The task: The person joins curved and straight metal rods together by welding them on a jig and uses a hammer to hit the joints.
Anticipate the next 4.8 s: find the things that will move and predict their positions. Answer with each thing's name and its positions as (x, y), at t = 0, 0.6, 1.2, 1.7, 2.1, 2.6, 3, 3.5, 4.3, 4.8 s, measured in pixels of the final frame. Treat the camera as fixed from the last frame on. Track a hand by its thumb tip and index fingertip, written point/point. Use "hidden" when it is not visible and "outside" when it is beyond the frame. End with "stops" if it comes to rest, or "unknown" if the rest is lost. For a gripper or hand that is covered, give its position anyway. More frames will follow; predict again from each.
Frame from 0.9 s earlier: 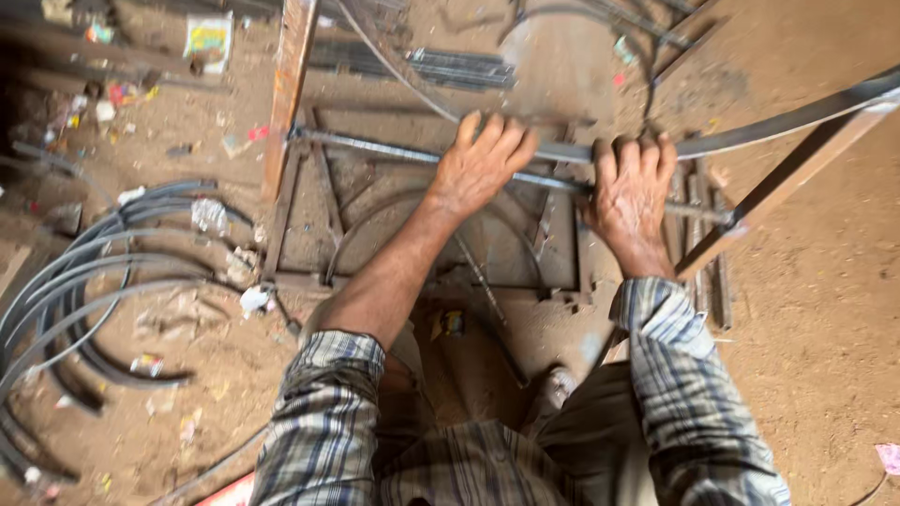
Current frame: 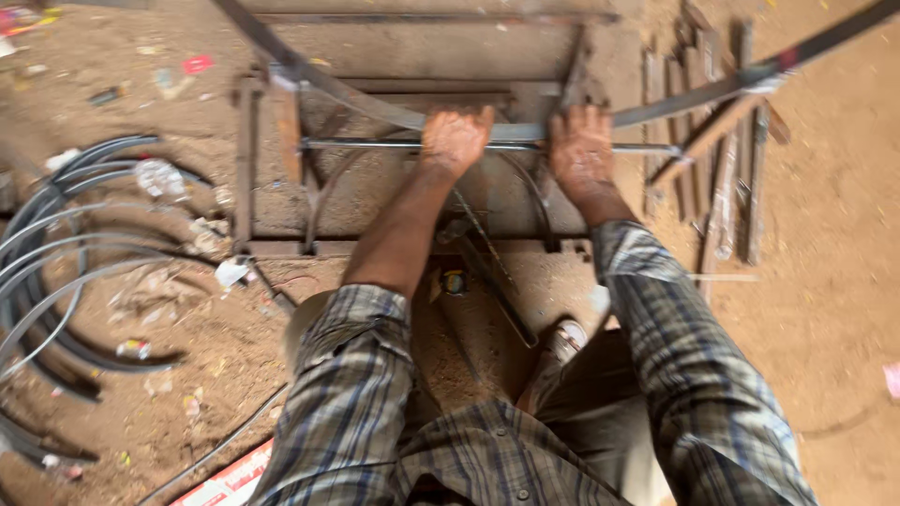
curved metal frame with legs and crossbar: (517, 134) (484, 135) (469, 135) (468, 156) (470, 146) (473, 146) stops
left hand: (479, 127)/(477, 120) (456, 125)/(453, 113) (433, 135)/(432, 129) (434, 152)/(431, 145) (430, 172)/(434, 133) (424, 177)/(438, 129) (430, 187)/(436, 136) (437, 169)/(439, 133) (423, 185)/(440, 143) (439, 165)/(433, 141)
right hand: (556, 136)/(558, 114) (521, 140)/(522, 124) (502, 130)/(509, 133) (510, 159)/(513, 143) (506, 186)/(508, 135) (501, 207)/(508, 132) (502, 209)/(506, 132) (503, 204)/(508, 133) (535, 157)/(533, 159) (491, 315)/(508, 289)

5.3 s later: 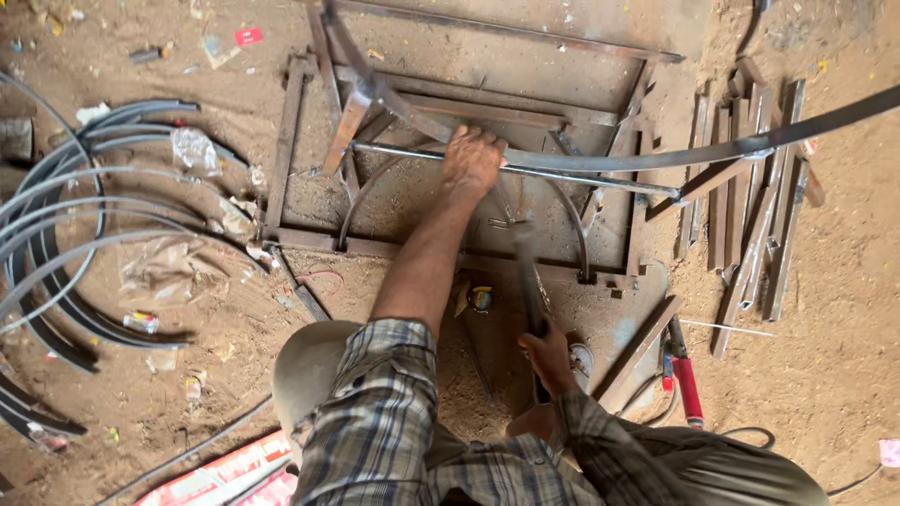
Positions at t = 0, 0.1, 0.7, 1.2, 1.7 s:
metal-handled hammer: (533, 299) (557, 286) (576, 235) (590, 229) (557, 303)
right hand: (522, 334)/(536, 307) (537, 324)/(549, 303) (569, 261)/(594, 252) (569, 260)/(596, 251) (528, 332)/(537, 321)

